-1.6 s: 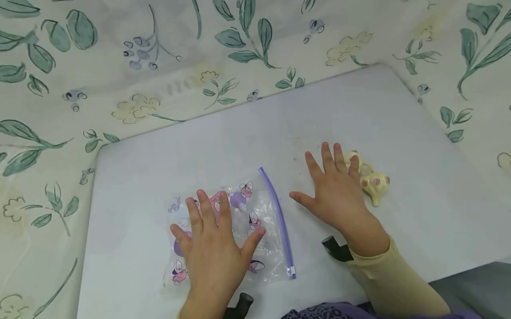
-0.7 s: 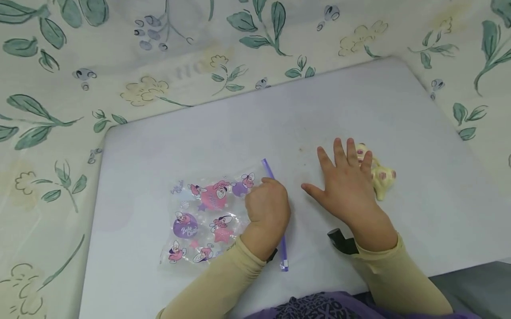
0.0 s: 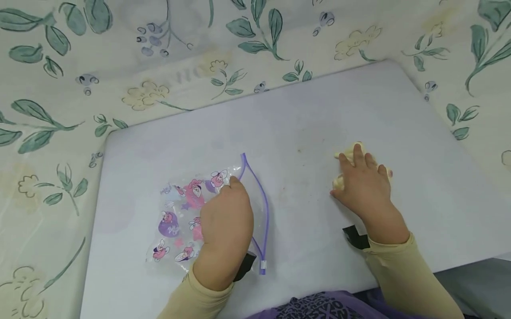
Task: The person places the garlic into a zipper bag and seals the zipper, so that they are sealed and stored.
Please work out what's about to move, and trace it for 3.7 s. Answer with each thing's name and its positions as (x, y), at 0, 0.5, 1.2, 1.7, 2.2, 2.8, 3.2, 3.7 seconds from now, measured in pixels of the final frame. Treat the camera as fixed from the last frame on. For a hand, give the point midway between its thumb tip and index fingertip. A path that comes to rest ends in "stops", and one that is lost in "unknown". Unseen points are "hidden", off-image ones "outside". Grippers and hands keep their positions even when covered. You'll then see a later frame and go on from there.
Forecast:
clear printed zipper bag with purple seal: (204, 217) (192, 208) (182, 197) (174, 189) (174, 185) (179, 188) stops
pale garlic bulb with purple spots: (339, 183) (339, 183) (339, 183) (339, 183) (339, 183) (325, 182) (297, 176) (251, 189)
left hand: (222, 188) (202, 188) (183, 178) (181, 179) (178, 179) (189, 181) (194, 183) (196, 181)
right hand: (323, 173) (326, 177) (323, 181) (323, 179) (330, 182) (314, 181) (287, 177) (242, 191)

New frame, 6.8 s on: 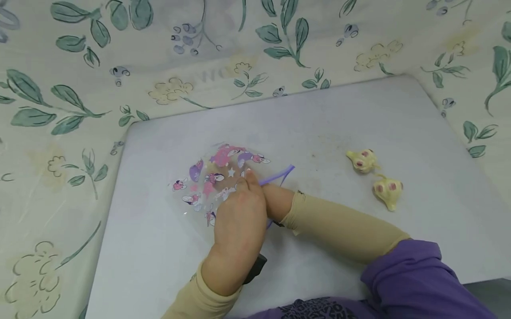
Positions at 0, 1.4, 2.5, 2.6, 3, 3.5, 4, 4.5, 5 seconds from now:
pale garlic bulb with purple spots: (388, 191) (388, 191) (388, 191) (388, 191) (388, 186) (396, 185) (388, 181) (373, 179) (324, 190)
pale garlic bulb with purple spots: (363, 160) (363, 160) (363, 160) (363, 160) (363, 160) (370, 165) (370, 167) (357, 174) (354, 183)

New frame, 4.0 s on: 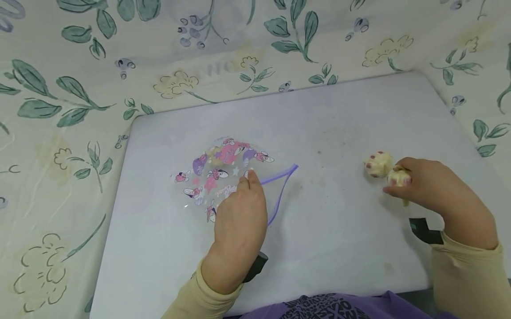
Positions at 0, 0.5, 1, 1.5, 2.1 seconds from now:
pale garlic bulb with purple spots: (400, 179) (386, 176) (338, 187) (292, 212) hidden
pale garlic bulb with purple spots: (378, 165) (365, 172) (362, 180) (359, 189) (359, 189)
right hand: (373, 180) (359, 178) (316, 191) (275, 217) (258, 232)

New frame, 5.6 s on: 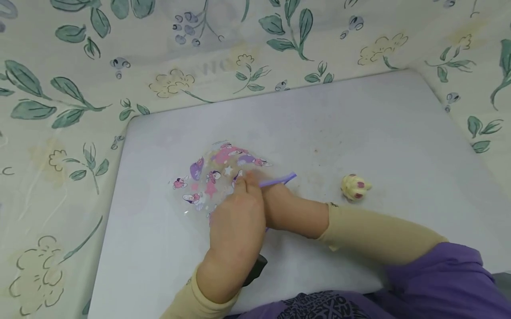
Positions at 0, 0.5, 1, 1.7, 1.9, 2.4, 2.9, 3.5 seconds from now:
clear printed zipper bag with purple seal: (225, 184) (230, 186) (231, 180) stops
pale garlic bulb with purple spots: (354, 187) (354, 187) (354, 187) (335, 191) (321, 189) (276, 181) (261, 179) hidden
left hand: (236, 185) (221, 168) (220, 161) (223, 158) (226, 159) stops

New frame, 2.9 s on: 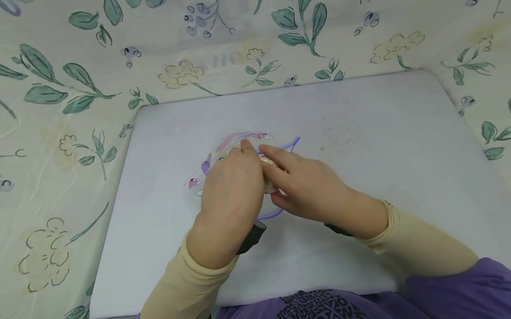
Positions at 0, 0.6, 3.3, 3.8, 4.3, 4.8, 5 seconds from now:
left hand: (233, 156) (235, 156) (254, 169) (255, 169) (251, 167) (249, 169) (248, 171)
right hand: (257, 179) (246, 183) unknown

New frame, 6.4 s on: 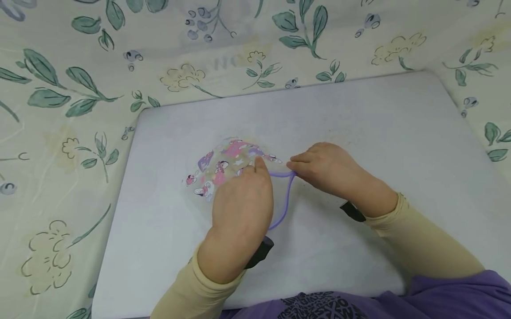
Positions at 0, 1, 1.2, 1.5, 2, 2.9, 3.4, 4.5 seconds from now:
clear printed zipper bag with purple seal: (235, 178) (264, 162) (271, 165) (273, 169) (288, 178) (268, 175) (263, 173) (264, 172)
left hand: (245, 169) (222, 197) (217, 182) (200, 172) (200, 151) (193, 146) (189, 144) (193, 147)
right hand: (280, 169) (306, 125) (321, 119) (338, 124) (353, 101) (196, 148) (196, 146) (200, 147)

